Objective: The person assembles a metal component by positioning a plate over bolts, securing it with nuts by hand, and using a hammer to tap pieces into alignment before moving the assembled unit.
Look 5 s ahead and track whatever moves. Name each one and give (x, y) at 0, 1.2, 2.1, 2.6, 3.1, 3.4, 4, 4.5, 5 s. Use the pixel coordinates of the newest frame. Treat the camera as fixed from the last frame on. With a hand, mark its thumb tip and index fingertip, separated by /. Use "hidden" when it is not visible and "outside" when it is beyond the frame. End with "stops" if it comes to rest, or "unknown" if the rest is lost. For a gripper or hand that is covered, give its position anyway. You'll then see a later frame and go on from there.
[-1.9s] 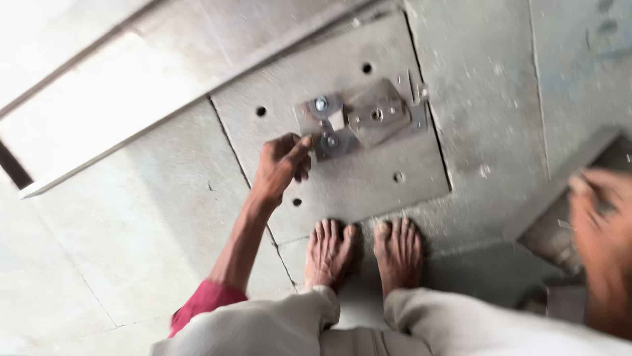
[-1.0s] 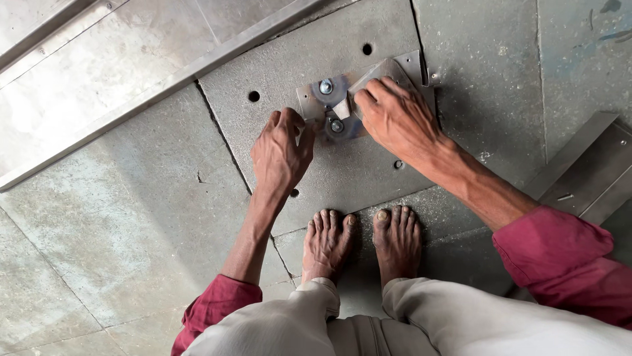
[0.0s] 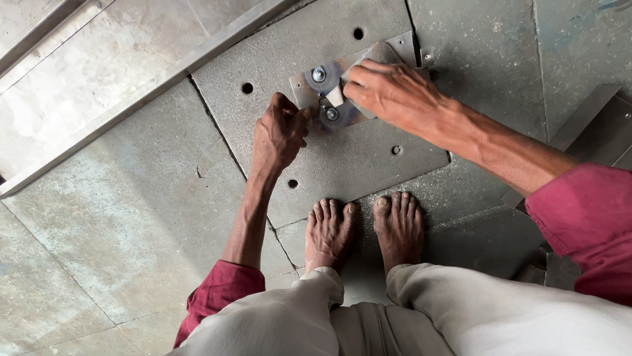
rectangular steel base plate with welded bolts: (357, 85) (329, 60) (360, 96) (350, 95) (346, 87) (346, 90) (342, 89) (334, 89) (330, 99)
rounded steel cam plate with brass hub: (373, 73) (363, 83) (363, 83) (363, 83) (363, 83) (363, 83) (363, 83) (343, 85) (337, 95)
ball-peen hammer with wooden handle: hidden (488, 342) (490, 231) (492, 142) (442, 119) (435, 138) (412, 179) (412, 192) (412, 192)
left hand: (304, 109)/(295, 114) (277, 88)/(284, 108) (311, 127)/(317, 148) (304, 125)/(307, 143) (305, 127)/(311, 150) (304, 132)/(313, 154) (292, 126)/(300, 145) (292, 122)/(293, 136) (271, 111)/(281, 122)
right hand: (366, 91)/(357, 88) (487, 323)/(492, 323) (380, 215)/(385, 203) (435, 184)/(437, 157) (432, 148)/(438, 114) (440, 157)/(440, 122) (423, 197)/(421, 175) (339, 90)/(340, 49) (339, 99)/(339, 102)

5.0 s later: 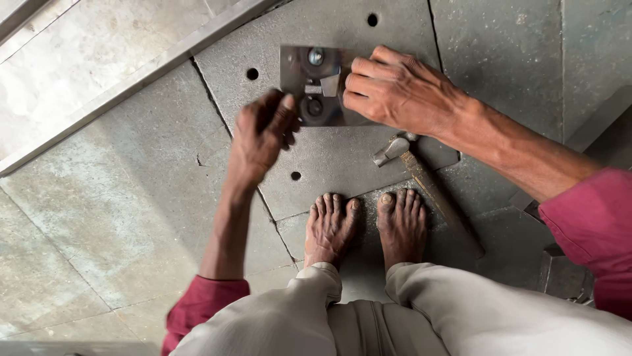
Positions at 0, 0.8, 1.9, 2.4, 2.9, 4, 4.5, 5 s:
rectangular steel base plate with welded bolts: (354, 87) (325, 59) (411, 58) (400, 63) (395, 65) (404, 71) (407, 66) (400, 69)
rounded steel cam plate with brass hub: (360, 83) (313, 67) (388, 57) (385, 72) stops
ball-peen hammer with wooden handle: (431, 190) (431, 190) (431, 190) (431, 190) (465, 123) (435, 187) stops
left hand: (289, 99)/(298, 111) (273, 91)/(279, 114) (362, 55)/(345, 43) (347, 89)/(353, 112) (349, 99)/(346, 126) (351, 105)/(353, 127) (352, 101)/(354, 125) (349, 99)/(355, 120)
right hand: (363, 88)/(363, 92) (386, 82)/(384, 79) (388, 64)/(379, 64) (392, 95)/(426, 113) (453, 127)/(463, 83) (392, 122)/(408, 112) (373, 88)/(374, 83) (379, 77)/(375, 82)

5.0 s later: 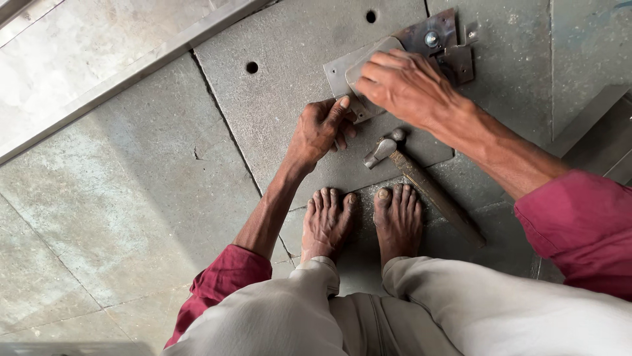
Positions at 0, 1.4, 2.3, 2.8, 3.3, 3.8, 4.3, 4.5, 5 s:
rectangular steel base plate with welded bolts: (398, 67) (400, 67) (351, 56) (345, 63) (337, 44) (347, 61) (346, 91) (321, 85) (341, 98)
rounded steel cam plate with brass hub: (380, 69) (404, 67) (559, 164) (559, 164) (598, 191) outside hidden hidden hidden
shallow rectangular steel tray: (599, 148) (599, 148) (599, 148) (555, 173) (599, 198) outside hidden hidden hidden
left hand: (347, 97)/(353, 118) (352, 92)/(363, 114) (292, 61)/(300, 79) (287, 66)/(294, 82) (272, 45)/(282, 64) (286, 61)/(295, 80) (277, 100)/(295, 112) (241, 83)/(256, 103) (308, 33)/(306, 38)
right hand: (377, 75)/(373, 80) (466, 63)/(450, 79) (543, 215)/(532, 204) (553, 201)/(574, 206) (592, 223)/(602, 229) outside/(628, 226) (382, 224)/(385, 206) (387, 215)/(392, 204) (432, 218)/(440, 189)

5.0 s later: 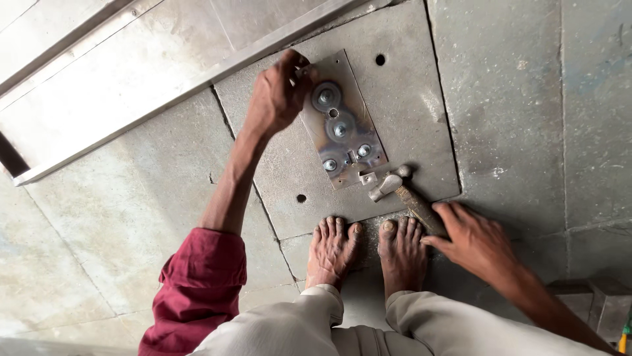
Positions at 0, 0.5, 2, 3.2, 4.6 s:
rectangular steel base plate with welded bolts: (338, 122) (353, 169) (361, 174) (364, 111) (374, 109)
ball-peen hammer with wooden handle: (427, 218) (481, 213) (398, 192) (415, 150) (405, 133)
left hand: (307, 64)/(306, 68) (346, 123)/(336, 120) (351, 121)/(331, 112) (346, 159)/(329, 91) (347, 151)/(337, 88)
right hand: (427, 239)/(436, 211) (469, 229)/(484, 216) (409, 206)/(405, 182) (426, 171)/(429, 140) (427, 151)/(419, 123)

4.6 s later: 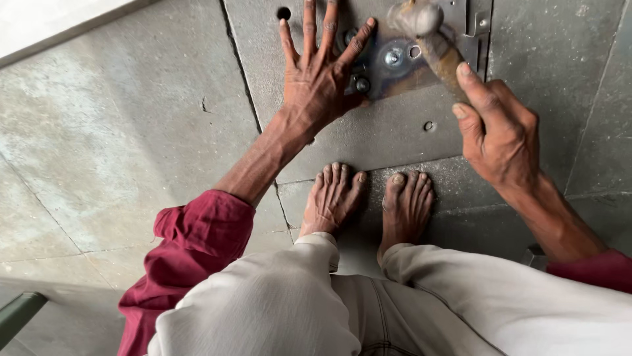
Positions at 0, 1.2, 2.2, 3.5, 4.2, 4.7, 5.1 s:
rectangular steel base plate with welded bolts: (407, 54) (404, 51) (398, 56) (401, 57) (410, 60) (414, 53) (426, 49)
ball-peen hammer with wooden handle: (456, 77) (465, 95) (515, 70) (499, 89) (442, 121) (450, 81) (427, 77)
left hand: (366, 102)/(373, 21) (352, 89)/(319, 71) (332, 75)/(334, 101) (344, 72)/(342, 85) (350, 73)/(346, 95) (352, 89)/(354, 116) (362, 82)/(361, 111)
right hand: (463, 106)/(466, 70) (460, 125)/(466, 90) (501, 105)/(513, 65) (486, 116)/(496, 78) (444, 136)/(442, 106) (449, 112)/(454, 73) (422, 97)/(424, 53)

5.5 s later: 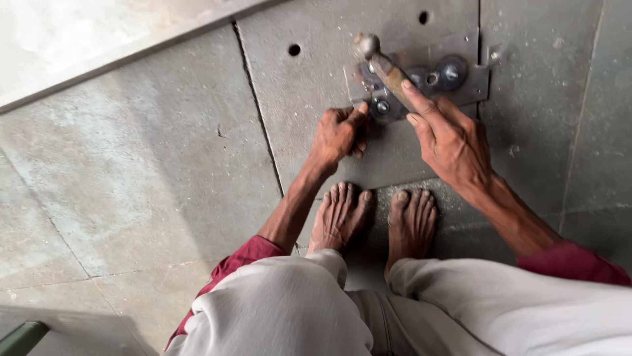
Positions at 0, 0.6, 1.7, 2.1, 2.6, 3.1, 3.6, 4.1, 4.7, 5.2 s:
rectangular steel base plate with welded bolts: (419, 78) (418, 80) (422, 80) (419, 83) (392, 89) (388, 97) (388, 91) (389, 76) stops
ball-peen hammer with wooden handle: (410, 99) (430, 136) (471, 190) (468, 199) (471, 197) (476, 199) (527, 132) (521, 152) (491, 123) (442, 110)
left hand: (361, 99)/(361, 127) (362, 103)/(359, 119) (364, 109)/(358, 126) (366, 111)/(353, 127) (330, 89)/(328, 109) (333, 105)/(318, 114) (393, 143)/(428, 63) (398, 135)/(425, 57) (332, 102)/(334, 123) (332, 103)/(332, 123)
right hand: (412, 120)/(408, 86) (433, 158)/(432, 130) (472, 198)/(466, 172) (496, 85)/(515, 51) (459, 181)/(472, 174) (462, 212)/(476, 178) (487, 152)/(453, 147) (507, 161)/(461, 166) (474, 141)/(480, 105) (437, 131)/(435, 98)

